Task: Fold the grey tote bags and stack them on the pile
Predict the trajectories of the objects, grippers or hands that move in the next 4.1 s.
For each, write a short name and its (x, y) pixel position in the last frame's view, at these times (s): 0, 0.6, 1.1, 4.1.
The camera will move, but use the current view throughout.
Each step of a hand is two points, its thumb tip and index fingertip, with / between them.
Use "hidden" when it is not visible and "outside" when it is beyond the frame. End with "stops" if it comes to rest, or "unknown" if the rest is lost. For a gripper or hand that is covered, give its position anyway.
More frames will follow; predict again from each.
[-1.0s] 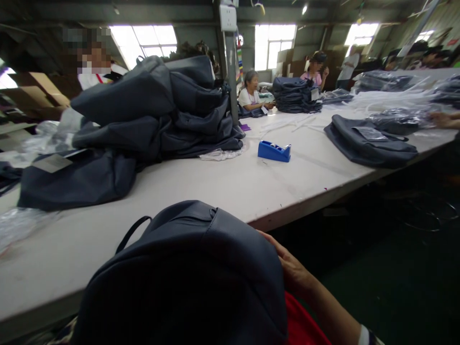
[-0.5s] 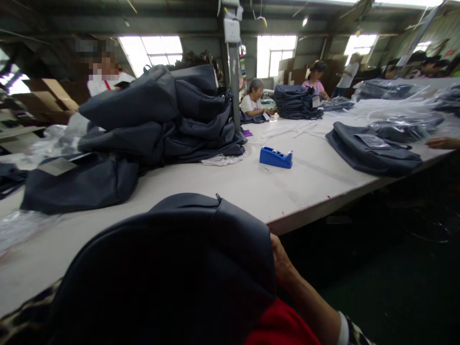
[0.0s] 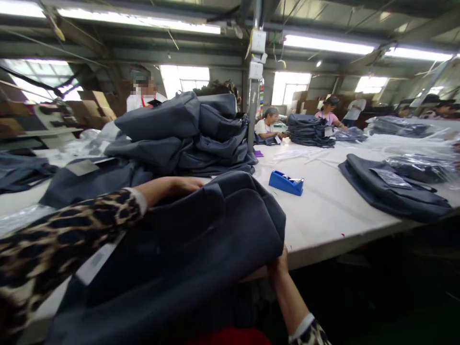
grey tote bag with hang tags: (180, 254) (175, 242) (174, 244) (204, 235)
right hand: (272, 236)/(270, 229) (261, 239)/(264, 233) (267, 229)/(264, 219) (256, 264)/(239, 243)

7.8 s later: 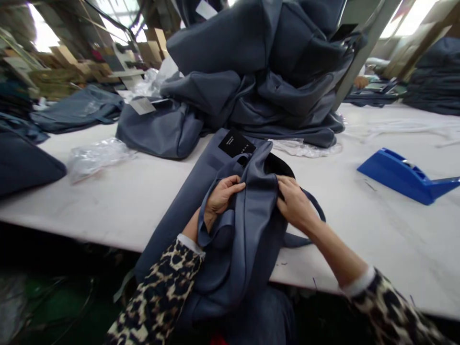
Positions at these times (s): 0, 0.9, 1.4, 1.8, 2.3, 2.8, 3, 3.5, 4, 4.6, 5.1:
grey tote bag with hang tags: (223, 228) (218, 228) (208, 231) (201, 218) (210, 197) (211, 192) (211, 197) (216, 193) (216, 191) (221, 189) (221, 191)
left hand: (248, 185)/(240, 187) (217, 214)/(224, 211) (222, 291)/(241, 286) (159, 295)/(186, 285) (211, 238)/(212, 212) (245, 232)/(241, 207) (229, 234)/(220, 202) (206, 216)/(205, 218) (204, 215)/(201, 206) (203, 198)/(207, 189) (152, 209)/(140, 207)
right hand: (275, 194)/(266, 184) (275, 248)/(265, 247) (301, 214)/(300, 222) (309, 185)/(313, 191) (302, 217)/(303, 224) (308, 186)/(311, 192) (297, 198)/(298, 188) (267, 206)/(263, 202) (272, 192)/(269, 190) (230, 234)/(221, 222) (226, 234)/(226, 227)

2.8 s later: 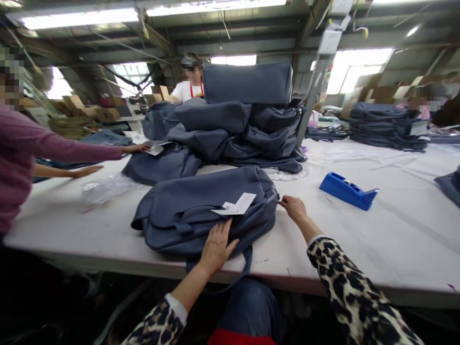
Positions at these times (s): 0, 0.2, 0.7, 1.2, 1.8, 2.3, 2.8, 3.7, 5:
grey tote bag with hang tags: (208, 209) (209, 211) (212, 209) (212, 207) (216, 204) (216, 206) (221, 205) (222, 204) (213, 203)
left hand: (235, 238)/(231, 218) (223, 240)/(215, 215) (204, 227)/(203, 229) (203, 226)/(201, 219) (203, 212)/(205, 206) (168, 220)/(160, 218) (186, 254)/(182, 243) (176, 223)/(175, 217) (192, 242)/(194, 234)
right hand: (279, 201)/(282, 205) (270, 209)/(270, 202) (250, 217)/(247, 214) (253, 205)/(250, 204) (223, 238)/(216, 230) (220, 242)/(220, 236) (188, 222)/(187, 216) (192, 219)/(189, 218) (267, 215)/(266, 216)

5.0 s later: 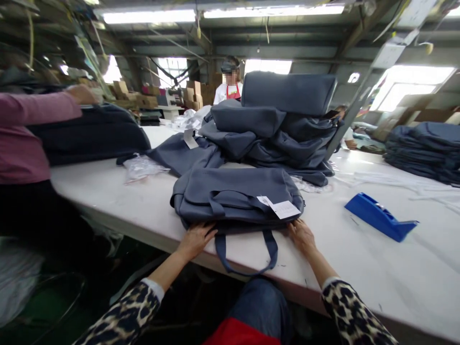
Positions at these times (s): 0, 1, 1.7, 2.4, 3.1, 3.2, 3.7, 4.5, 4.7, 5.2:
grey tote bag with hang tags: (237, 198) (232, 202) (232, 202) (232, 202) (235, 200) (236, 200) (238, 200) (251, 212) (259, 211) (254, 212)
left hand: (214, 230)/(216, 224) (258, 202)/(259, 200) (258, 208)/(261, 203) (258, 238)/(265, 226) (237, 230)/(241, 215) (231, 236)/(235, 215) (222, 235)/(232, 223) (253, 244)/(255, 238) (268, 241)/(266, 235) (209, 252)/(206, 232)
right hand: (288, 222)/(286, 222) (296, 213)/(294, 213) (296, 217)/(301, 208) (294, 209)/(291, 209) (294, 221)/(288, 220) (297, 222)/(287, 219) (299, 240)/(292, 225) (302, 288)/(304, 288) (284, 245)/(280, 231) (277, 246)/(272, 227)

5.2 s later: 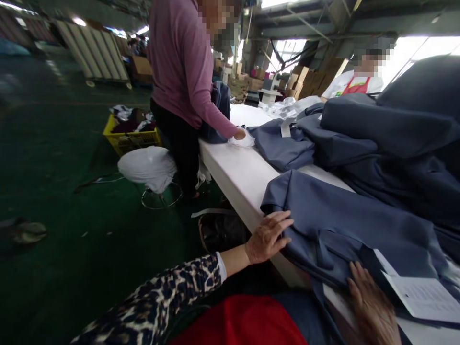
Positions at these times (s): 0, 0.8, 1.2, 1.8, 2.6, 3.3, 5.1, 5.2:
grey tote bag with hang tags: (349, 235) (353, 239) (344, 235) (334, 232) (343, 229) (326, 230) (411, 251) (414, 252)
left hand: (290, 240)/(292, 222) (277, 222)/(269, 211) (309, 233)/(315, 219) (335, 233)/(334, 224) (382, 280)/(393, 286) (334, 290)/(347, 275) outside outside
right hand: (352, 288)/(354, 264) (351, 288)/(350, 265) (348, 284)/(350, 264) (427, 343)/(407, 337) (390, 306)/(385, 294) outside (395, 265)/(386, 269) (402, 272)/(390, 270)

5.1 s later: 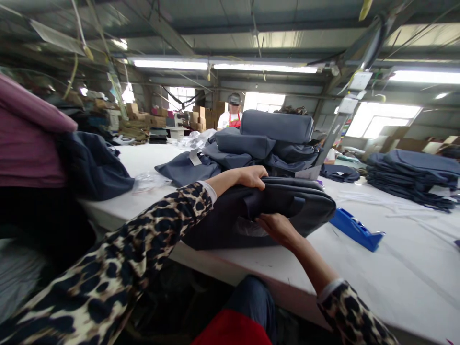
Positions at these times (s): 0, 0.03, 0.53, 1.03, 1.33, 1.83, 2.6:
grey tote bag with hang tags: (259, 211) (259, 211) (257, 213) (247, 219) (241, 223) (249, 214) (266, 230)
left hand: (261, 189)/(264, 190) (261, 189)/(264, 189) (260, 186)/(263, 187) (253, 186)/(256, 186) (252, 188)/(253, 188) (264, 174)/(266, 174) (259, 274)/(265, 261)
right hand: (260, 223)/(260, 227) (262, 224)/(260, 227) (262, 232)/(263, 237) (262, 232)/(263, 236) (267, 238)/(268, 245) (283, 233)/(275, 230) (295, 309)/(289, 304)

